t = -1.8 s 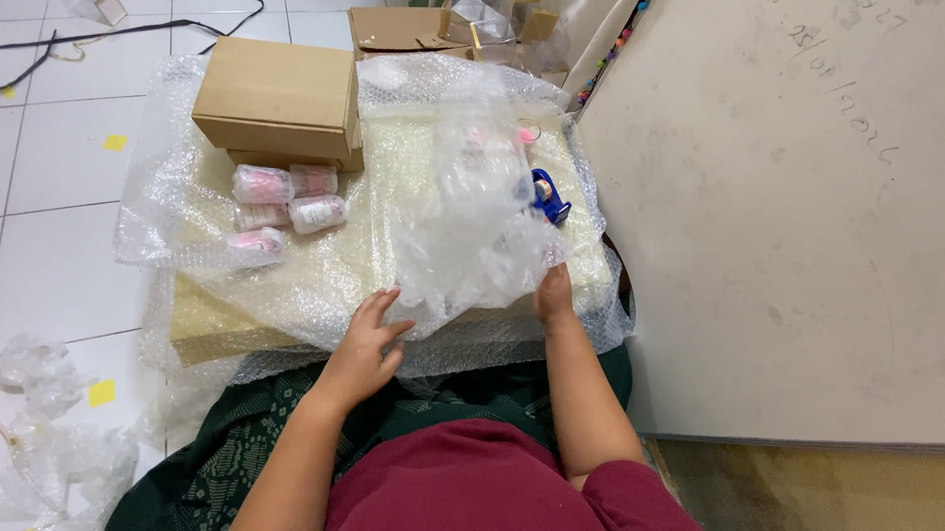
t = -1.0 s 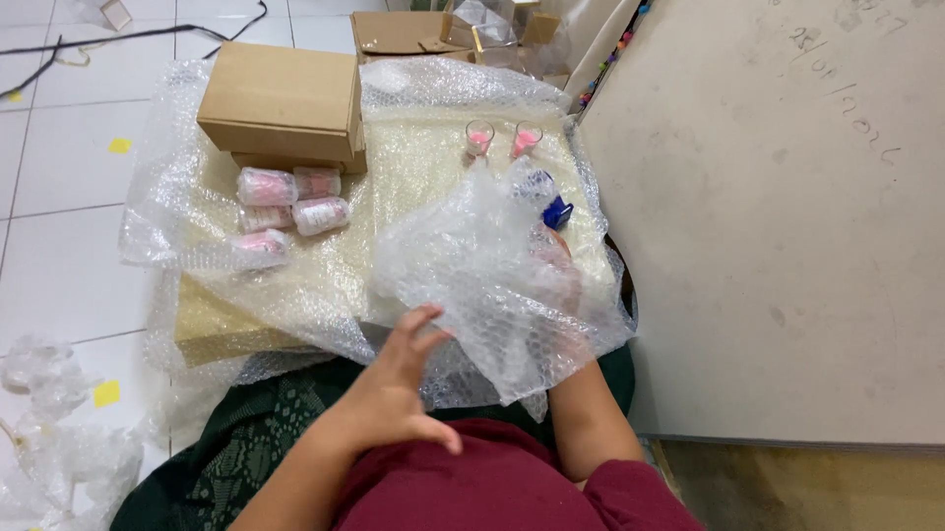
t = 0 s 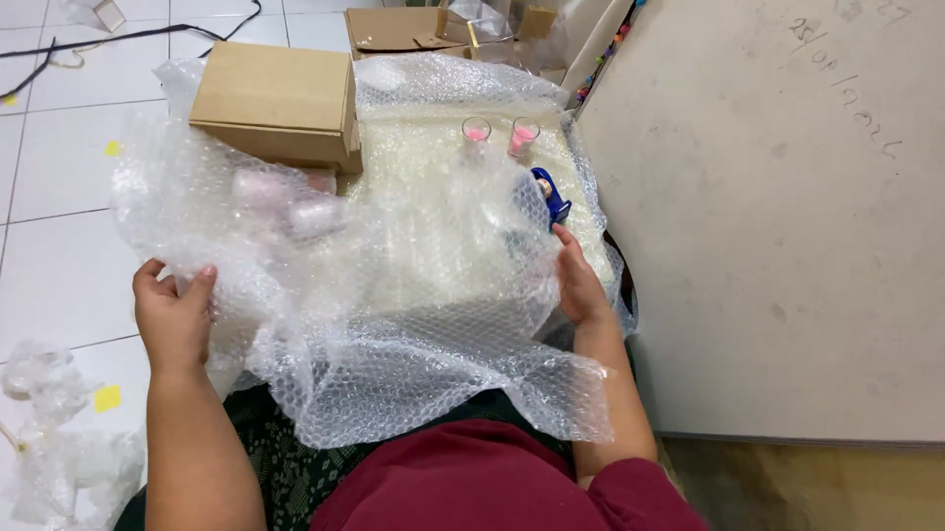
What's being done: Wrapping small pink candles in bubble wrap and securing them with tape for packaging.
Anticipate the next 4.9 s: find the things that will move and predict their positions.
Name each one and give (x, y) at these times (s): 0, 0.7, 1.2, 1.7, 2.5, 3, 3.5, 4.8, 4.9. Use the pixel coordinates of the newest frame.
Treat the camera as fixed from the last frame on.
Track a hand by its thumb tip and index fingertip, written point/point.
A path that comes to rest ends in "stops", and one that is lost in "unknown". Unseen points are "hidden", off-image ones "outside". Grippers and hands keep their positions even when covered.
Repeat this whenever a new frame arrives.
large bubble wrap sheet: (376, 288) (370, 215) (407, 229) (435, 213) (426, 216) (431, 220) (427, 222) stops
black and green scissors: hidden (513, 243) (513, 243) (513, 243) (513, 243) (514, 239) (518, 276) (434, 330) (435, 331)
left hand: (204, 273)/(165, 261) (172, 268)/(177, 267) (277, 267)/(283, 271) (301, 275)/(261, 246) (309, 275)/(270, 224) (401, 342)/(393, 286) (399, 322)/(401, 289) (411, 317)/(409, 322) (412, 317)/(409, 323)
right hand: (565, 247)/(550, 228) (643, 142)/(692, 116) (544, 220)/(590, 167) (643, 155)/(654, 118) (524, 243)/(527, 228) (524, 260)/(528, 259) (527, 297)/(534, 293) (438, 330)/(446, 357) (439, 331)/(446, 358)

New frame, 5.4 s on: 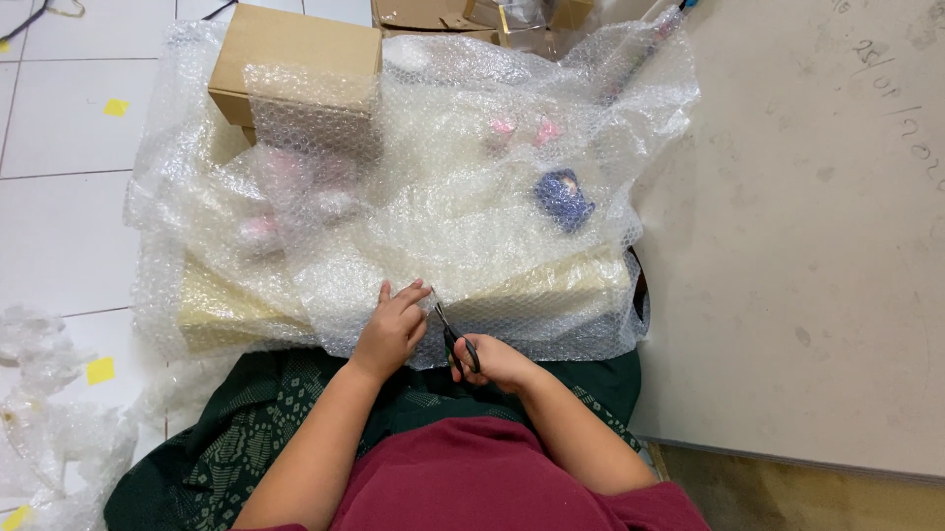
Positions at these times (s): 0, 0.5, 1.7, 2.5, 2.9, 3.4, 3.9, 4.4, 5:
large bubble wrap sheet: (443, 214) (441, 215) (439, 213) (443, 223) (442, 222) (419, 228) (414, 227) (413, 219) (414, 219)
black and green scissors: (450, 333) (448, 316) (434, 286) (433, 321) (488, 220) (452, 264) (434, 297) (426, 278) (416, 297)
left hand: (426, 314)/(421, 319) (430, 322)/(425, 325) (435, 337)/(428, 340) (329, 258)/(298, 236) (335, 243)/(357, 236) (324, 282)/(264, 227) (316, 293)/(256, 226) (307, 292)/(235, 216) (308, 294)/(233, 217)
right hand: (451, 334)/(455, 362) (444, 315)/(452, 344) (433, 284)/(449, 313) (430, 335)/(452, 350) (505, 250)/(480, 251) (461, 265)/(461, 294) (445, 289)/(455, 323) (443, 272)/(447, 307) (438, 286)/(430, 331)

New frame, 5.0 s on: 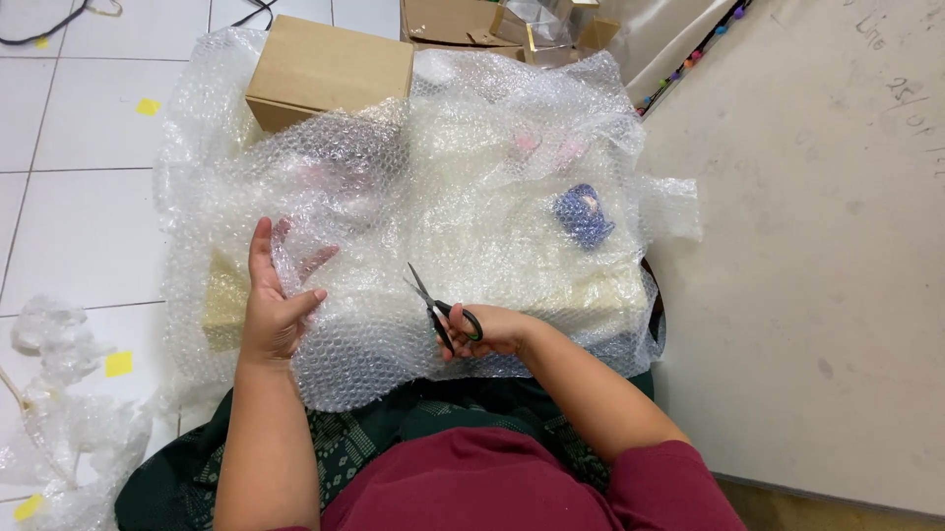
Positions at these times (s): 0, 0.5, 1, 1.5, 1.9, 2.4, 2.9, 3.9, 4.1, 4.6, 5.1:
black and green scissors: (436, 307) (429, 277) (423, 272) (429, 268) (425, 299) (420, 280) (413, 272) (402, 250) (403, 248) (409, 255) (399, 237)
left hand: (329, 298)/(262, 219) (335, 300)/(269, 219) (336, 305)/(268, 220) (308, 254)/(291, 237) (318, 280)/(258, 218) (322, 283)/(247, 216) (325, 287)/(249, 217) (321, 298)/(248, 228) (320, 297)/(249, 229) (310, 287)/(263, 219) (307, 292)/(246, 225)
right hand: (456, 297)/(445, 341) (438, 274)/(440, 312) (432, 266)/(435, 303) (427, 274)/(443, 295) (432, 289)/(441, 336) (437, 279)/(430, 310) (422, 272)/(423, 304) (418, 248)/(416, 289) (409, 248)/(420, 284) (409, 259)/(423, 288) (408, 238)/(413, 271)

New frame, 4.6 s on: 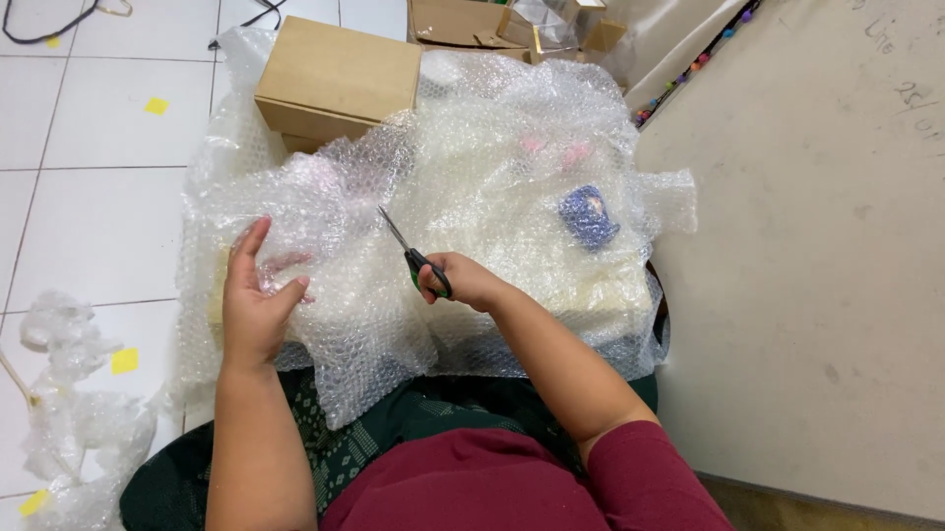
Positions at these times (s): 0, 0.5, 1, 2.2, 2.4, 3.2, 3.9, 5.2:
large bubble wrap sheet: (443, 221) (450, 215) (449, 215) (447, 209) (447, 209) (481, 203) (551, 221) (551, 221)
black and green scissors: (413, 257) (404, 238) (401, 235) (396, 224) (398, 221) (446, 206) (483, 202) (458, 216)
smaller bubble wrap piece: hidden hidden hidden hidden hidden hidden (447, 294) (366, 334)
left hand: (315, 287)/(270, 219) (312, 292)/(254, 224) (308, 301)/(256, 227) (319, 302)/(251, 230) (319, 301)/(247, 232) (350, 299)/(312, 221) (364, 304)/(337, 219) (283, 435)/(238, 374)
right hand: (413, 261)/(427, 289) (413, 240)/(417, 273) (411, 231)/(411, 267) (405, 224)/(405, 253) (409, 219)/(407, 253) (461, 227)/(437, 231) (502, 231)/(481, 234) (458, 228)/(437, 213)

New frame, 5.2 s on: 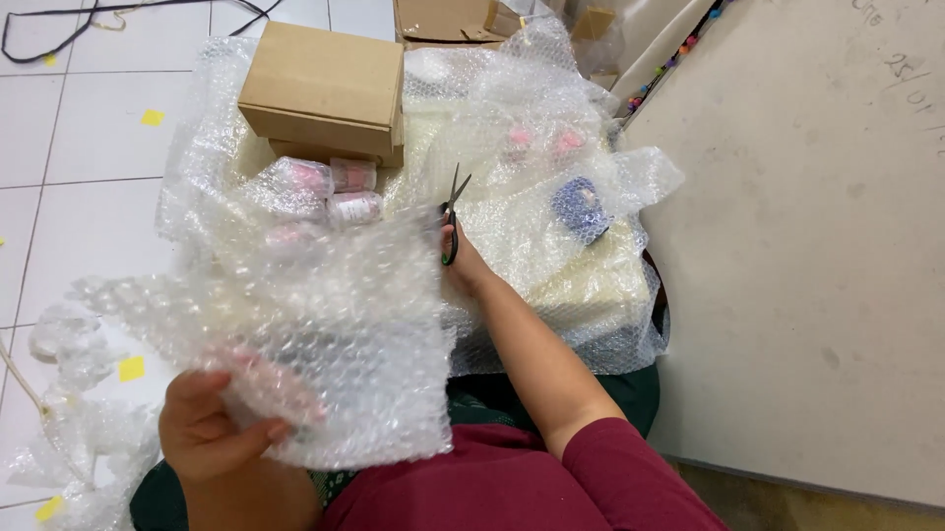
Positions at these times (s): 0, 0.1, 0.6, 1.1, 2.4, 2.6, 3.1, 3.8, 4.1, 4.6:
large bubble wrap sheet: (539, 214) (539, 214) (539, 214) (525, 222) (519, 290) (498, 291) (510, 279) (553, 227) (494, 222) (484, 243)
black and green scissors: (450, 214) (456, 207) (600, 265) (608, 260) (603, 391) (592, 284) (618, 246) (748, 245) (649, 254) (536, 258)
smaller bubble wrap piece: (310, 332) (342, 308) (339, 231) (330, 238) stops
crumpled bubble wrap scrap: hidden hidden hidden hidden hidden hidden (518, 384) (493, 364) stops
left hand: (274, 436)/(224, 378) (309, 376)/(263, 293) (339, 257)/(313, 208) (297, 238)/(275, 221) (488, 418)/(486, 368) (499, 402)/(498, 368) (482, 405)/(468, 400) (439, 301)/(445, 312) (380, 255)/(366, 245) (469, 315)/(470, 288)
right hand: (450, 226)/(430, 212) (454, 223)/(437, 211) (551, 227)/(613, 233) (573, 243)/(621, 251) (594, 425)/(565, 398) (543, 306)/(572, 276) (583, 229)/(615, 233) (686, 213)/(713, 228) (613, 242)/(638, 247) (506, 271)/(531, 251)

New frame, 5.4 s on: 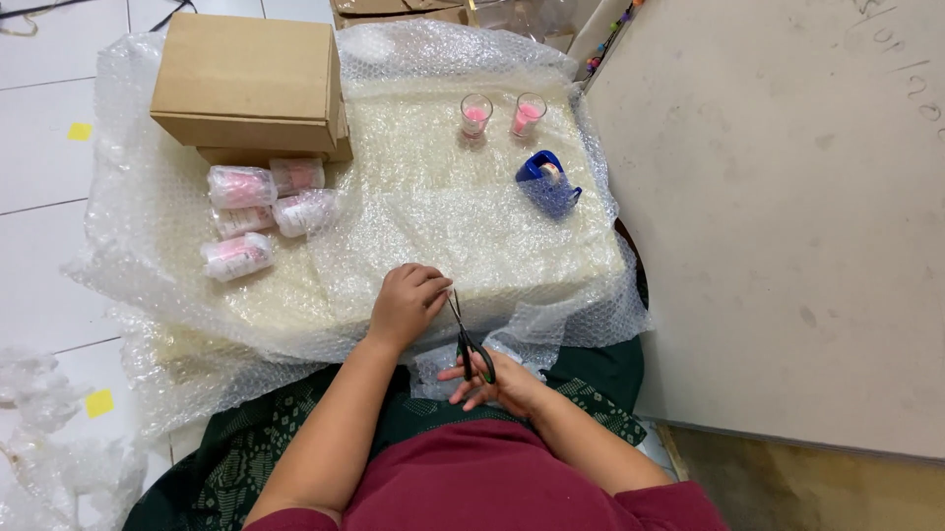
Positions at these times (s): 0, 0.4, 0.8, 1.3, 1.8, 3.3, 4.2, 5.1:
black and green scissors: (464, 336) (469, 340) (465, 319) (463, 326) (457, 306) (458, 278) (458, 254) (460, 234)
right hand: (474, 352)/(460, 363) (478, 346)/(468, 369) (470, 324)/(463, 347) (459, 334)/(462, 354) (457, 313)/(457, 336) (460, 276)/(453, 308) (459, 251)/(457, 286) (462, 235)/(465, 267)

